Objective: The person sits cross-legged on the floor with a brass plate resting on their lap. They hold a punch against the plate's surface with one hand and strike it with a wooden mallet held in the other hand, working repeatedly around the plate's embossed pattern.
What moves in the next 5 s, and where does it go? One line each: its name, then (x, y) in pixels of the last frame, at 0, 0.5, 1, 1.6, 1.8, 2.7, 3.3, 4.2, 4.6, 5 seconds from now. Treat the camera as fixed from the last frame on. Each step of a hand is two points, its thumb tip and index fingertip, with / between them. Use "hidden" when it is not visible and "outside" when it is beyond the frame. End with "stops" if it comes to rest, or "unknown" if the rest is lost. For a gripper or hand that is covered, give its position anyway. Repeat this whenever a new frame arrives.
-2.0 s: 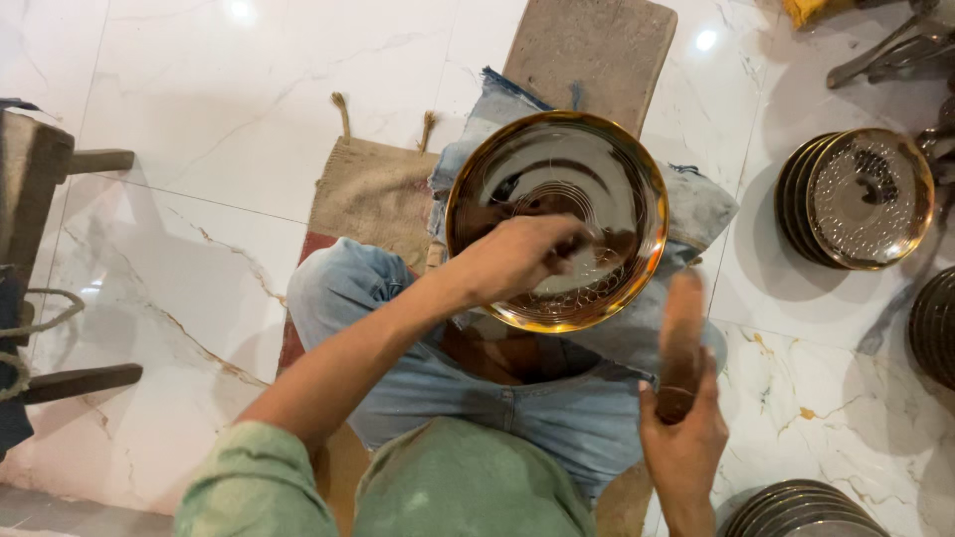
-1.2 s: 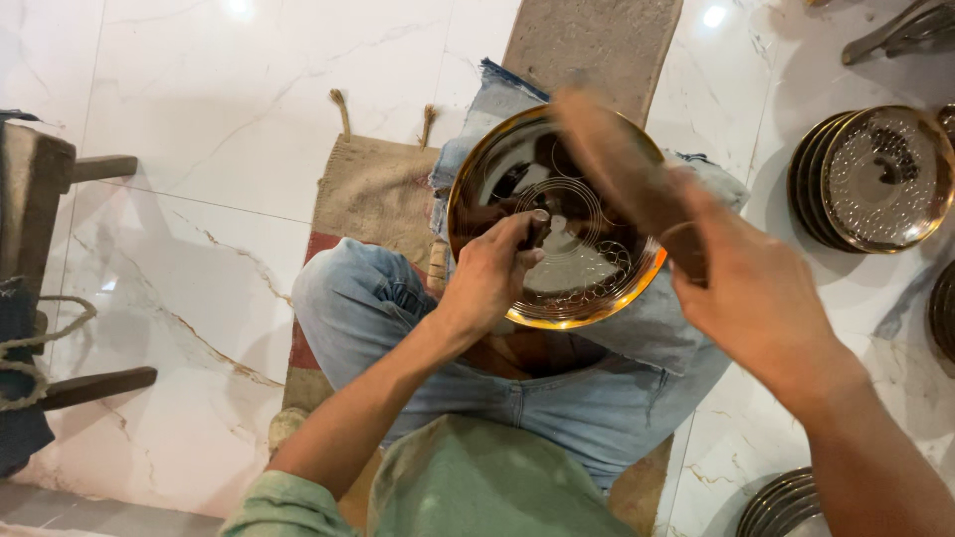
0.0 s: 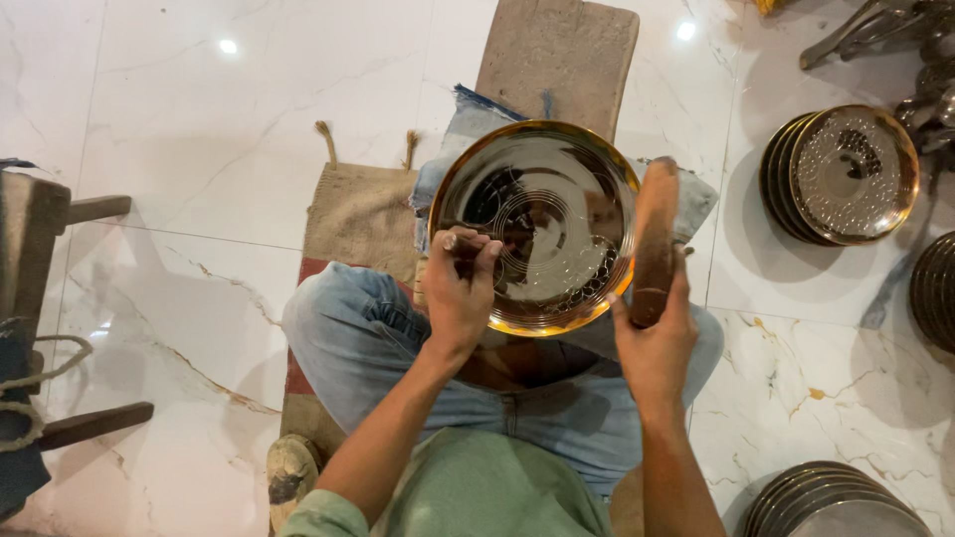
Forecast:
wooden mallet: (651, 283) (683, 414) (657, 440) (686, 303) (665, 199) (665, 383) (662, 428) (691, 313) (637, 203) (707, 304)
metal punch: (461, 251) (589, 315) (589, 320) (507, 265) (498, 265) (588, 313) (598, 320) (510, 270) (501, 268) (550, 272)
left hand: (495, 241)/(476, 233) (565, 333)/(611, 318) (566, 333)/(603, 325) (528, 279)/(509, 256) (523, 276)/(504, 256) (564, 329)/(599, 311) (573, 337)/(606, 321) (531, 286)/(513, 261) (522, 282)/(504, 255) (547, 291)/(570, 257)
right hand: (610, 302)/(680, 253) (660, 423)/(681, 400) (633, 436)/(662, 412) (645, 333)/(711, 256) (636, 248)/(663, 150) (656, 397)/(693, 349) (623, 426)/(700, 402) (679, 340)/(669, 257) (633, 241)/(622, 139) (696, 322)/(687, 252)

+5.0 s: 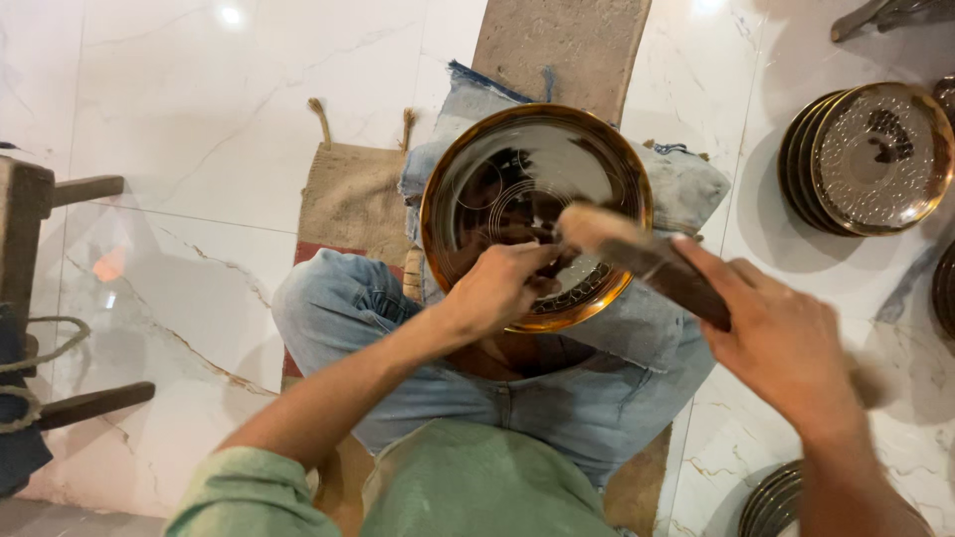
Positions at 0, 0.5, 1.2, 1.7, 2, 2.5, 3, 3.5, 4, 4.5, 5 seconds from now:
wooden mallet: (713, 298) (643, 402) (698, 360) (714, 280) (614, 188) (737, 285) (680, 380) (678, 384) (679, 338) (687, 243) (652, 223)
metal punch: (549, 261) (585, 320) (592, 289) (498, 269) (492, 266) (533, 263) (585, 310) (592, 290) (584, 274) (497, 262) (497, 261)
left hand: (545, 281)/(571, 246) (554, 333)/(580, 325) (569, 302)/(607, 280) (526, 277)/(503, 255) (519, 274)/(498, 261) (542, 278)/(548, 250) (566, 328)/(602, 308) (577, 309)/(617, 284) (568, 296)/(591, 274) (520, 271)/(504, 256) (521, 268)/(503, 247)
right hand: (701, 316)/(695, 243) (624, 407)/(673, 374) (657, 365)/(727, 318) (695, 279)/(637, 210) (587, 220)/(590, 103) (721, 295)/(659, 221) (641, 386)/(695, 355) (641, 392)/(706, 355) (674, 362)/(701, 304) (680, 262)/(632, 171) (641, 228)/(575, 173)

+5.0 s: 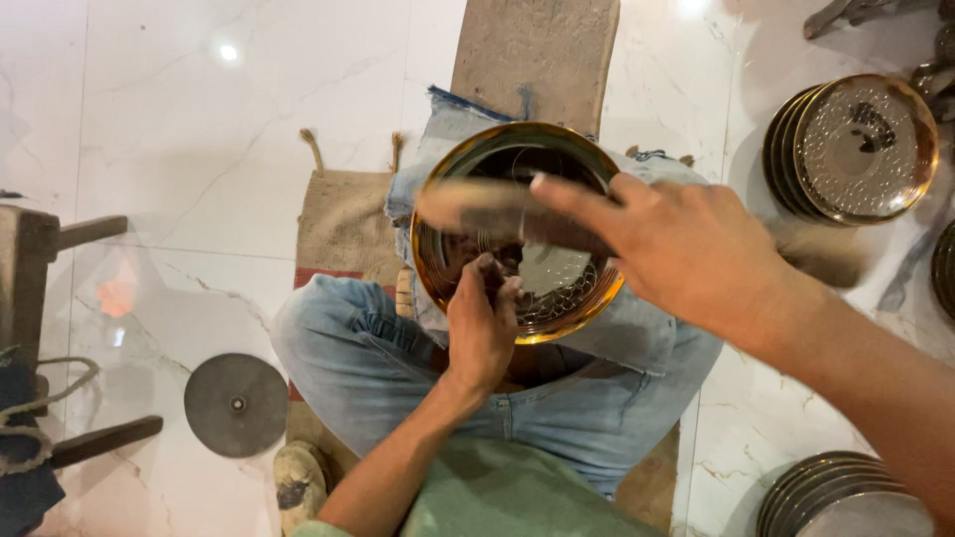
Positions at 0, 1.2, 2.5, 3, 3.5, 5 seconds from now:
wooden mallet: (634, 228) (713, 396) (680, 254) (668, 240) (726, 297) (690, 193)
metal punch: (489, 274) (578, 268) (481, 278) (489, 272) (542, 263) (527, 244)
left hand: (513, 281)/(495, 261) (565, 290)/(600, 257) (510, 275)/(493, 273) (517, 274)/(501, 272) (556, 277)/(556, 254) (537, 262)/(530, 236)
right hand: (624, 234)/(555, 186) (662, 384)/(729, 370) (658, 249)/(579, 189) (639, 242)/(533, 197) (712, 317)/(673, 239) (667, 232)/(708, 130)

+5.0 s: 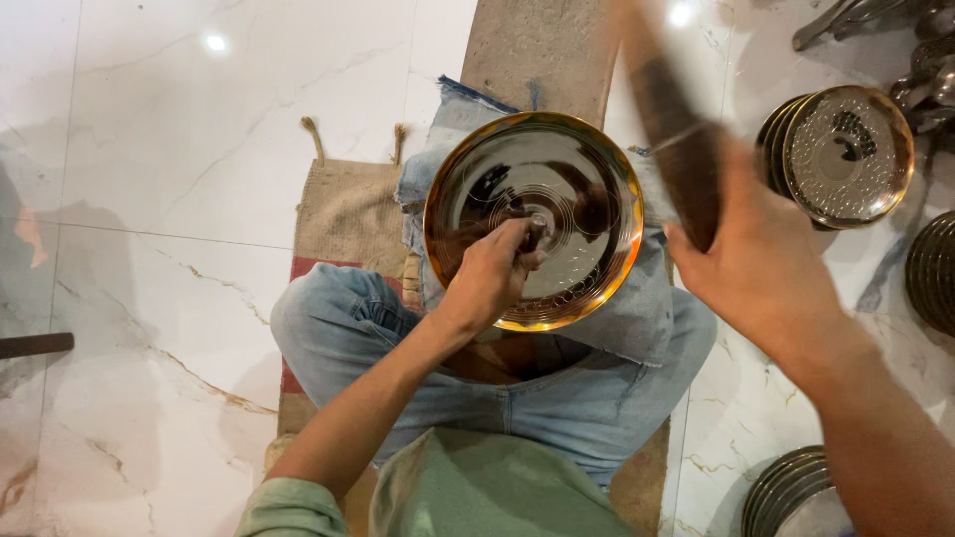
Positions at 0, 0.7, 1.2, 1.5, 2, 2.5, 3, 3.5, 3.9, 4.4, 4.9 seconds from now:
wooden mallet: (694, 186) (643, 221) (643, 214) (708, 268) (708, 278) (629, 222) (679, 267) (675, 256) (720, 263) (634, 294) (730, 294)
metal punch: (530, 237) (487, 261) (519, 242) (550, 245) (550, 235) (499, 246) (491, 280) (496, 270) (515, 251) (438, 219) (469, 259)
left hand: (538, 255)/(532, 229) (516, 259)/(499, 258) (531, 256)/(524, 232) (551, 266)/(558, 236) (550, 256)/(564, 222) (517, 255)/(504, 234) (510, 264)/(492, 244) (516, 259)/(502, 240) (532, 248)/(519, 229) (471, 215)/(457, 212) (505, 258)/(489, 237)
right hand: (670, 225)/(713, 126) (616, 212)/(535, 154) (648, 257)/(614, 145) (693, 290)/(673, 205) (675, 303)/(732, 235) (643, 248)/(594, 156) (619, 255)/(513, 218) (630, 247)/(534, 188) (675, 248)/(592, 184) (590, 310)/(653, 266) (664, 300)/(735, 276)

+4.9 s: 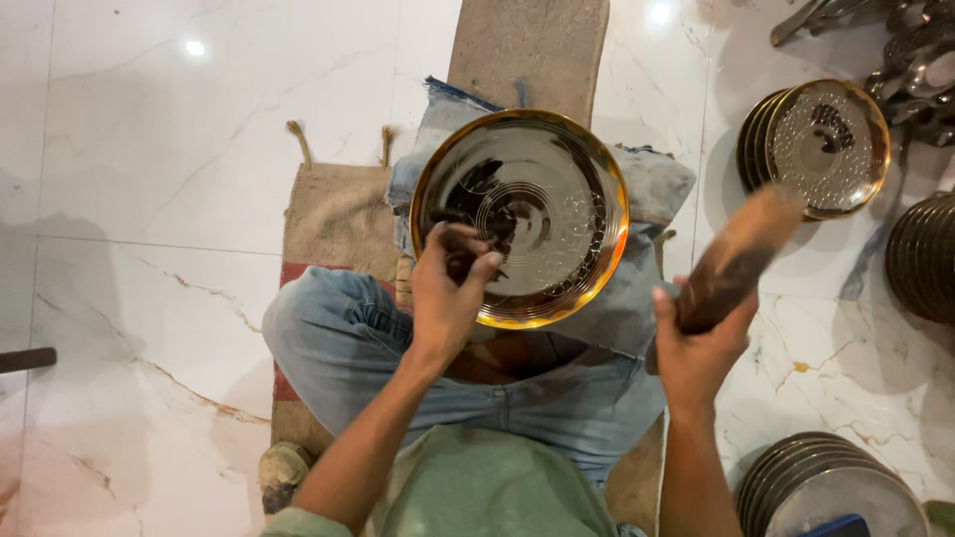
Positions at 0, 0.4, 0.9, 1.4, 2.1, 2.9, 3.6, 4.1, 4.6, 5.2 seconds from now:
wooden mallet: (719, 286) (681, 253) (724, 264) (694, 250) (678, 309) (734, 315) (690, 358) (697, 237) (668, 231) (678, 256)
metal punch: (461, 260) (529, 232) (542, 239) (555, 247) (571, 276) (582, 230) (591, 273) (536, 228) (505, 216) (568, 227)
left hand: (497, 257)/(480, 237) (543, 254)/(531, 210) (547, 259)/(545, 221) (554, 275)/(558, 247) (559, 301)/(577, 271) (566, 256)/(593, 217) (565, 285)/(604, 266) (541, 252)/(542, 219) (528, 230)/(520, 208) (557, 253)/(584, 219)
right hand: (655, 294)/(724, 269) (659, 282)/(704, 210) (707, 261)/(657, 197) (681, 279)/(705, 197) (661, 331)/(698, 281) (669, 342)/(742, 296) (633, 369)/(690, 342) (697, 274)/(697, 177) (652, 273)/(711, 189) (681, 298)/(705, 217)

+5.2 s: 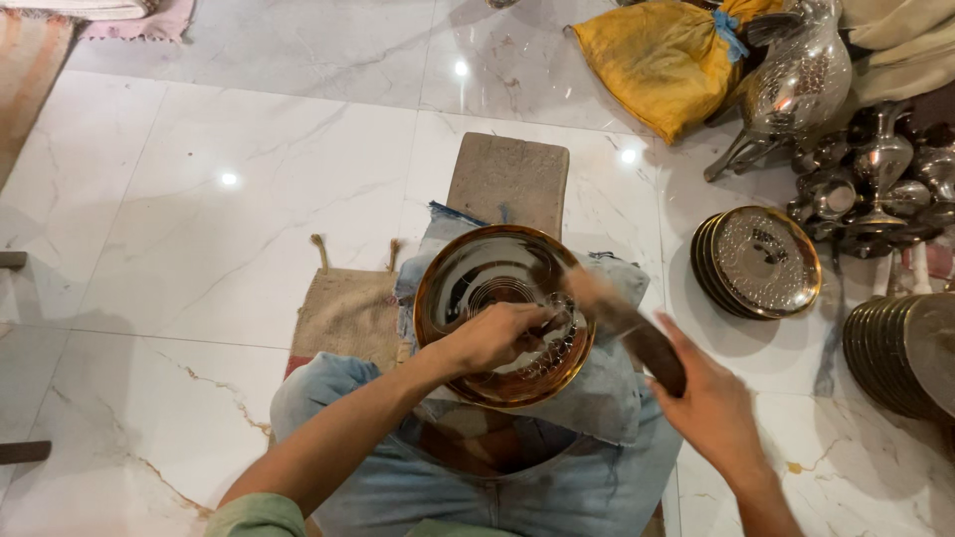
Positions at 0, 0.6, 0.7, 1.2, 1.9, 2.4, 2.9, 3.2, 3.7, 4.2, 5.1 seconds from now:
wooden mallet: (649, 346) (657, 447) (634, 416) (662, 331) (698, 288) (661, 432) (645, 380) (638, 328) (619, 317) (648, 352) (659, 431)
metal punch: (549, 321) (560, 359) (548, 348) (489, 330) (529, 324) (563, 364) (545, 345) (506, 334) (512, 327) (537, 336) (555, 361)
left hand: (541, 344)/(563, 314) (542, 373)/(570, 354) (535, 361)/(565, 345) (503, 344)/(495, 328) (534, 346)/(537, 311) (546, 381)/(579, 361) (534, 364)/(561, 335) (518, 351)/(511, 330) (525, 350)/(518, 318) (532, 360)/(545, 322) (537, 379)/(570, 352)
right hand: (657, 386)/(666, 311) (607, 450)/(651, 417) (618, 442)/(662, 388) (649, 349)/(569, 285) (649, 329)/(710, 285) (620, 443)/(664, 411) (642, 409)/(656, 347) (635, 352)/(589, 281) (621, 336)/(642, 286) (648, 382)/(649, 316) (626, 446)/(682, 403)

